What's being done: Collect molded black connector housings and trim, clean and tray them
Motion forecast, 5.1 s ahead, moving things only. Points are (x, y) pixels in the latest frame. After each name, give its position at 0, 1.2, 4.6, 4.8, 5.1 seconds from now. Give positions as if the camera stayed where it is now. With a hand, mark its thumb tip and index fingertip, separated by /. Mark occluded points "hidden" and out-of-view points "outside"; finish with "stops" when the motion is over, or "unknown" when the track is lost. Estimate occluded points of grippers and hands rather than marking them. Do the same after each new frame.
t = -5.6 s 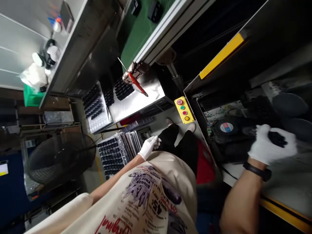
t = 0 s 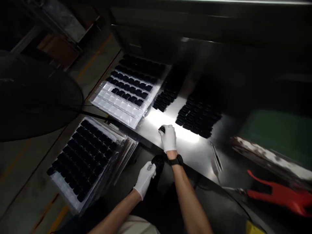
black connector housing: hidden (156, 112) hidden hidden outside
black connector housing: (162, 129) (164, 116) hidden hidden hidden
left hand: (158, 164)/(154, 171) (157, 114)/(159, 116) unknown
right hand: (161, 130)/(161, 127) (161, 116)/(166, 113) outside outside outside

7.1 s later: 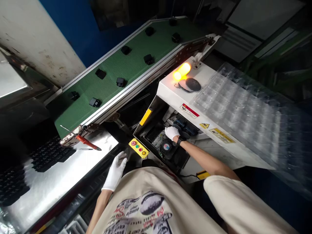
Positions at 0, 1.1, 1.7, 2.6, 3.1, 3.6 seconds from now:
left hand: (126, 158)/(123, 152) (119, 152)/(117, 147) (110, 162)/(110, 156) (12, 184)/(31, 177) (23, 166)/(41, 162) (52, 118)/(60, 117)
right hand: (163, 131)/(167, 131) (165, 132)/(168, 128) (142, 153)/(141, 152) unknown

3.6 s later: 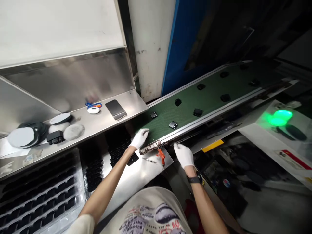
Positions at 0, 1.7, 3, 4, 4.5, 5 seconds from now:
black connector housing: (154, 115) (94, 216) (110, 220) (116, 214) (109, 217) (111, 183)
slim metal trimming tool: (151, 161) (144, 162) (120, 210) (123, 208) (124, 203) (146, 168)
left hand: (148, 132)/(149, 130) (93, 224)/(97, 208) (116, 233)/(115, 217) (119, 220)/(117, 214) (110, 227)/(114, 211) (113, 178)/(114, 176)
right hand: (176, 144)/(177, 149) (137, 172)/(140, 168) (104, 233)/(118, 210) (108, 224)/(125, 209) (111, 217)/(126, 203) (147, 171)/(148, 171)

